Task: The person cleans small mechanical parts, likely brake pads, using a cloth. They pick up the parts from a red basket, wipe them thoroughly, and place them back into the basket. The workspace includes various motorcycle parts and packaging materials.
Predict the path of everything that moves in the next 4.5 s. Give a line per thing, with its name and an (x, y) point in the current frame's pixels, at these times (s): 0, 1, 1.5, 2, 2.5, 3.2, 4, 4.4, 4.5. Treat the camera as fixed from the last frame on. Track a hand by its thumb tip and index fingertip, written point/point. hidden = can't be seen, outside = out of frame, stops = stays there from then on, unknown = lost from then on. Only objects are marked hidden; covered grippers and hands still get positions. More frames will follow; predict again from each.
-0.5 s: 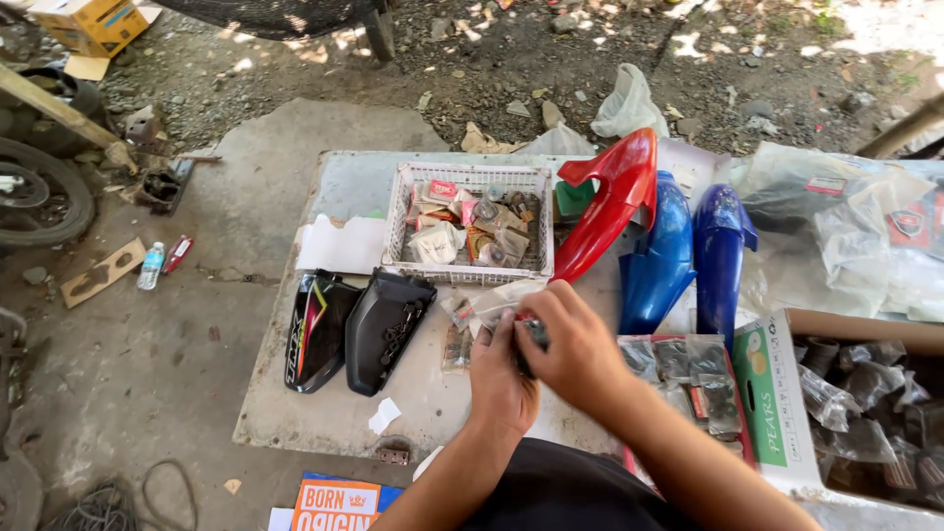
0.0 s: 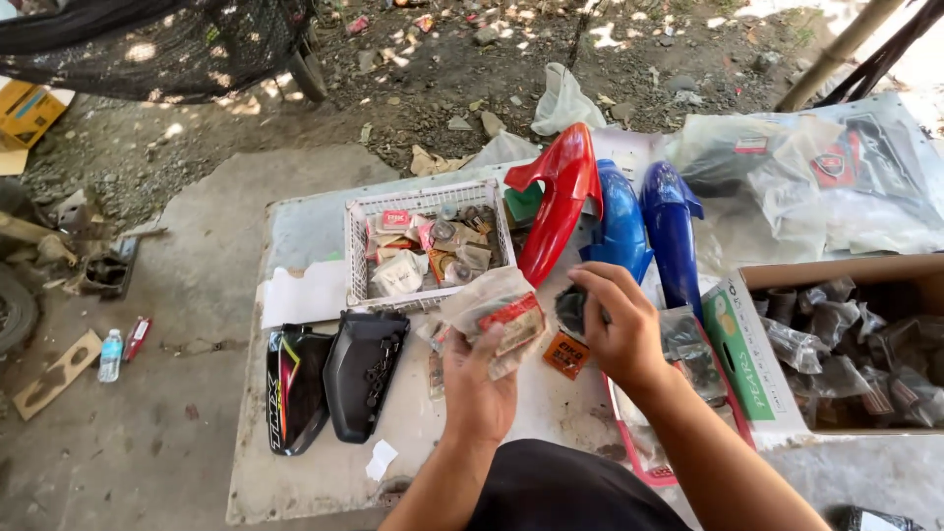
clear parts packet with red label: (493, 319) (571, 362) (557, 361) (551, 363) (522, 361) (529, 367) (544, 359) hidden hidden
dark teal cleaning cloth: (572, 310) (605, 301) (598, 304) (573, 341) (530, 363) (565, 351) (561, 300) (529, 375) (532, 375)
left hand: (498, 331)/(487, 300) (566, 401)/(572, 324) (555, 395)/(562, 353) (552, 392)/(561, 349) (551, 386)/(556, 370) (551, 392)/(554, 384) (545, 394)/(564, 368) (543, 395)/(551, 384) (545, 402)/(552, 396)
right hand: (590, 293)/(573, 277) (619, 285)/(609, 271) (604, 292)/(603, 280) (589, 306)/(581, 268) (511, 353)/(509, 330) (538, 333)/(552, 344) (540, 284)/(560, 292) (504, 355)/(509, 347) (506, 352)/(523, 352)

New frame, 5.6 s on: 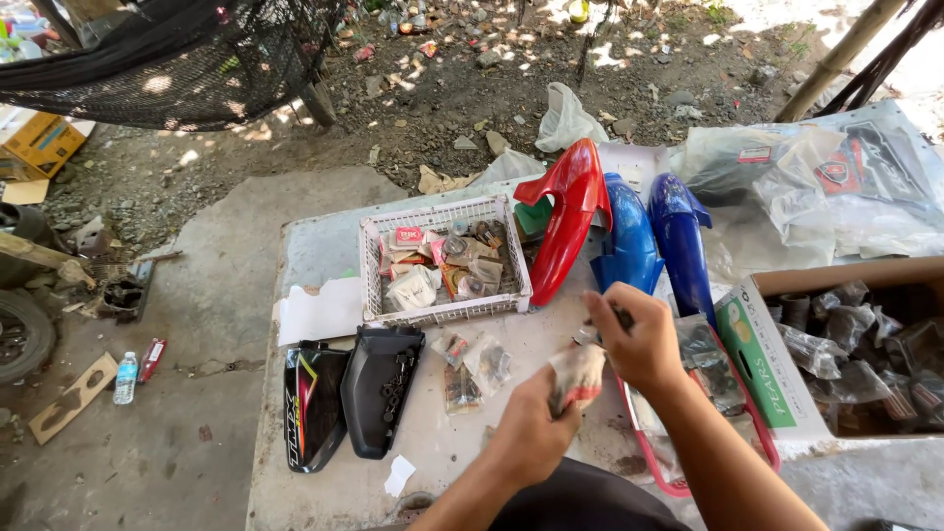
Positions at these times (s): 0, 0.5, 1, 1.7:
clear parts packet with red label: (575, 378) hidden hidden (538, 347)
dark teal cleaning cloth: (605, 323) (549, 415) (563, 401) (583, 381)
left hand: (575, 412)/(584, 363) (554, 425)/(556, 421) (557, 400)/(560, 388) (550, 388)/(552, 353)
right hand: (590, 299)/(602, 329) (531, 369)/(548, 382) (527, 386)/(549, 381) (550, 375)/(575, 380)

